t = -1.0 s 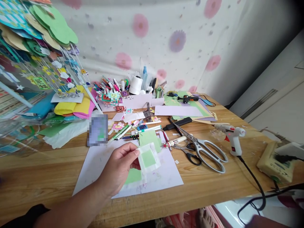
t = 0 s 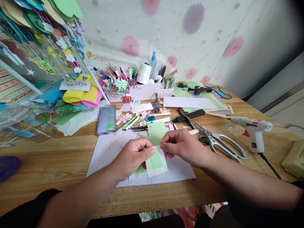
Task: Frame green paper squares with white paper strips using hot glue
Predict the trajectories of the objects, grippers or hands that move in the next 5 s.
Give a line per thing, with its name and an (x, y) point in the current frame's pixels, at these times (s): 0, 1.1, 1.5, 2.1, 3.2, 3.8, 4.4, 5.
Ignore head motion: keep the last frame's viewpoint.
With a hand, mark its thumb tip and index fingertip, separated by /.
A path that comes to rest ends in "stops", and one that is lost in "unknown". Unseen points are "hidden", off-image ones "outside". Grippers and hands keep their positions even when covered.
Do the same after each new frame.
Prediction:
green paper square with white border: (156, 161) (155, 157) (155, 157) (157, 164) (157, 163) (160, 164) (176, 164) (152, 142)
left hand: (158, 149)/(153, 156) (151, 153)/(151, 159) (154, 158)/(151, 162) (154, 147)/(149, 159) (155, 148)/(149, 159) (159, 154)/(156, 162) (181, 156)/(173, 163) (154, 137)/(156, 143)
right hand: (158, 149)/(162, 149) (154, 153)/(158, 150) (154, 152)/(157, 152) (154, 148)/(160, 155) (157, 159)/(164, 159) (161, 156)/(166, 158) (170, 148)/(174, 149) (243, 109)/(241, 113)

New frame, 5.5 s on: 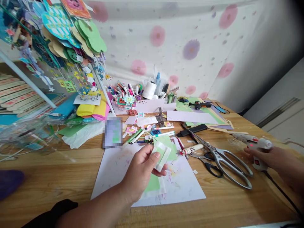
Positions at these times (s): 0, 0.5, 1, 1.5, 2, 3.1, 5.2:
green paper square with white border: (160, 155) (163, 157) (159, 158) (160, 158) (158, 158) (162, 158) (168, 159)
white hot glue gun: (246, 153) (231, 162) (210, 174) (213, 176) (209, 175) (215, 176) (253, 149)
left hand: (161, 152)/(162, 157) (164, 157)/(164, 163) (162, 160)/(167, 156) (163, 161)/(168, 159) (162, 160)/(165, 166) (162, 158)/(163, 163) (166, 156)/(162, 161)

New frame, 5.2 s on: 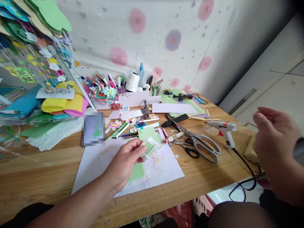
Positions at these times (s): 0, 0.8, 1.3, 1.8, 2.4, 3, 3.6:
green paper square with white border: (150, 148) (163, 140) (163, 144) (157, 150) (154, 155) (156, 158) (157, 164)
left hand: (147, 145)/(144, 151) (78, 148)/(85, 141) (83, 148)/(87, 141) (146, 145)/(148, 150) (151, 157)/(153, 154) (152, 159)/(156, 155) (147, 148)/(151, 155)
right hand: (247, 115)/(238, 112) (163, 145)/(167, 152) (163, 148)/(168, 155) (158, 155)/(164, 161) (156, 160)/(158, 163) (163, 150)/(162, 154) (160, 161)/(160, 164)

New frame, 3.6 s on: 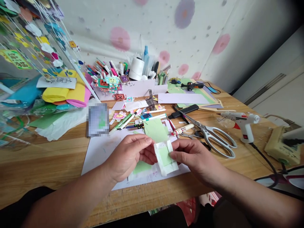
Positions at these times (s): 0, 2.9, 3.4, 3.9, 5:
green paper square with white border: (166, 158) (159, 145) (160, 147) (159, 149) (164, 153)
left hand: (154, 141)/(158, 148) (149, 147)/(149, 148) (147, 151)/(148, 152) (148, 147)/(147, 151) (156, 147)/(153, 158)

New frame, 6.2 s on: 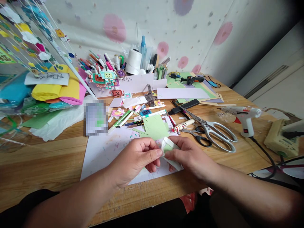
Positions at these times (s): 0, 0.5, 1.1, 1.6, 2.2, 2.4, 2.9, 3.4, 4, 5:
green paper square with white border: (170, 152) (170, 151) (169, 154) (167, 153) (171, 152) (169, 155) (162, 156) (161, 155) (162, 155) (163, 156)
left hand: (164, 151)/(159, 157) (163, 153)/(158, 159) (163, 155)/(157, 159) (160, 155)/(155, 157) (161, 151)/(156, 158) (158, 140)/(157, 149) (158, 140)/(156, 142) (158, 139)/(157, 141) (158, 141)/(158, 142) (158, 142)/(159, 144)
right hand: (164, 157)/(164, 155) (166, 154)/(166, 152) (161, 136)/(164, 144) (167, 150)/(166, 149) (169, 144)/(165, 137) (165, 147)/(159, 142) (162, 147)/(152, 140) (163, 148)/(150, 144) (166, 145)/(161, 150) (170, 149)/(159, 149)

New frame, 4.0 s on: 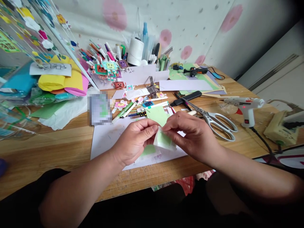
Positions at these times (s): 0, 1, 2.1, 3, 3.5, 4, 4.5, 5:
left hand: (161, 127)/(161, 128) (161, 128)/(162, 130) (161, 128)/(160, 136) (163, 133)/(159, 140) (162, 129)/(158, 135) (162, 131)/(159, 137) (162, 127)/(161, 133) (165, 130)/(162, 136)
right hand: (169, 131)/(164, 135) (172, 134)/(162, 134) (163, 130)/(166, 134) (164, 126)/(170, 136) (165, 129)/(167, 135) (162, 133)/(167, 137) (165, 128)/(169, 135) (164, 130)/(168, 135)

